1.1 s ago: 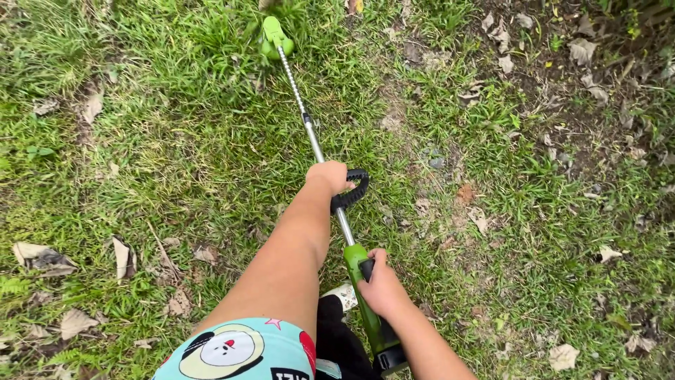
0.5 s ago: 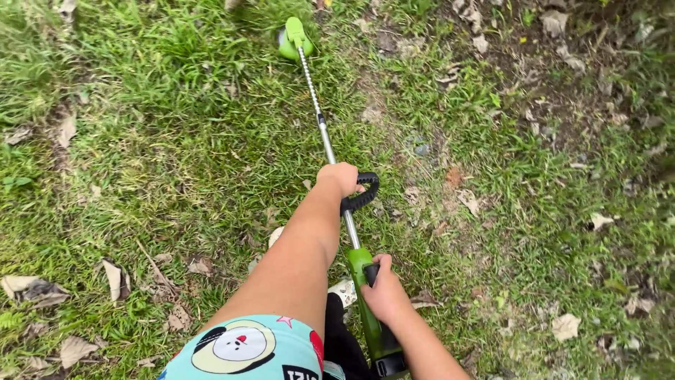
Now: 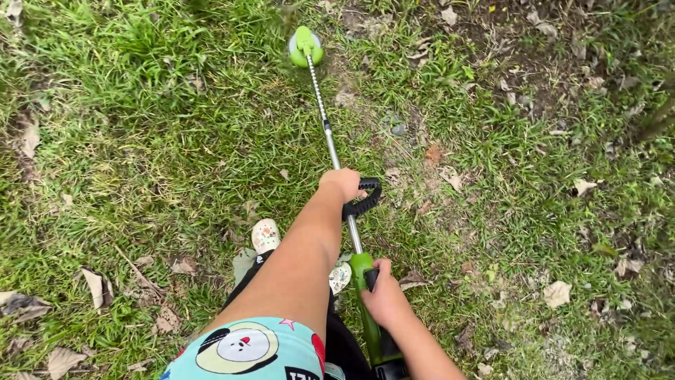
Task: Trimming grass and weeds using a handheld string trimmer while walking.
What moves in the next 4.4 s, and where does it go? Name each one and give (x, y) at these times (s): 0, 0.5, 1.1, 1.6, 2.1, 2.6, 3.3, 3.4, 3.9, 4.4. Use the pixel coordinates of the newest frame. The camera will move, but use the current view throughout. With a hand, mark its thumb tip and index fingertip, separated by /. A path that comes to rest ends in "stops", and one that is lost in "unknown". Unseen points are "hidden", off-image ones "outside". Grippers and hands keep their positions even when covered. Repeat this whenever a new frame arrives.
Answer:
green string trimmer: (334, 159) (323, 158) (287, 159) (256, 182) (227, 204) (192, 206) (213, 157) (219, 152) (263, 144) (248, 154)
left hand: (368, 195)/(351, 191) (361, 192)/(343, 190) (333, 186)/(315, 187) (310, 193)/(294, 197) (285, 203)/(272, 211) (257, 205)/(243, 214) (274, 173)/(259, 177) (278, 172)/(262, 176) (310, 174)/(292, 176) (301, 177)/(287, 179)
right hand: (364, 293)/(373, 270) (368, 289)/(373, 266) (351, 285)/(353, 260) (349, 287)/(347, 262) (338, 293)/(331, 268) (303, 295)/(298, 269) (292, 267)/(299, 244) (294, 267)/(300, 244) (315, 273)/(321, 249) (317, 274)/(323, 252)

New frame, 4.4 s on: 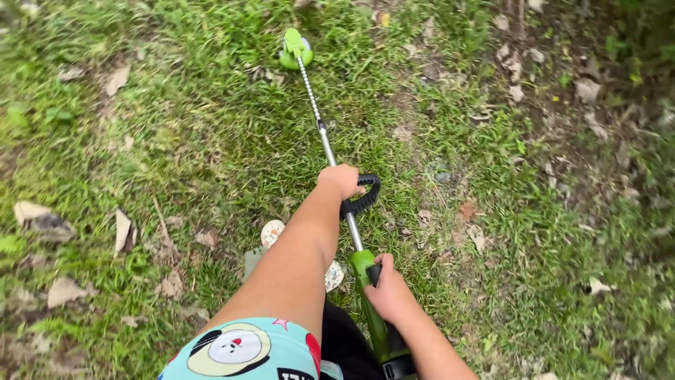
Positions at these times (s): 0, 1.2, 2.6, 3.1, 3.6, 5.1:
green string trimmer: (330, 156) (281, 211) (328, 232) (315, 232) (311, 251) (382, 259)
left hand: (366, 191)/(351, 189) (330, 226)/(315, 228) (368, 256)/(351, 252) (355, 254)/(339, 251) (355, 265)/(340, 265) (413, 287)/(397, 281)
right hand: (365, 285)/(373, 266) (369, 322)/(365, 294) (384, 362)/(387, 336) (372, 363)/(374, 335) (388, 377)/(386, 348) outside/(428, 370)

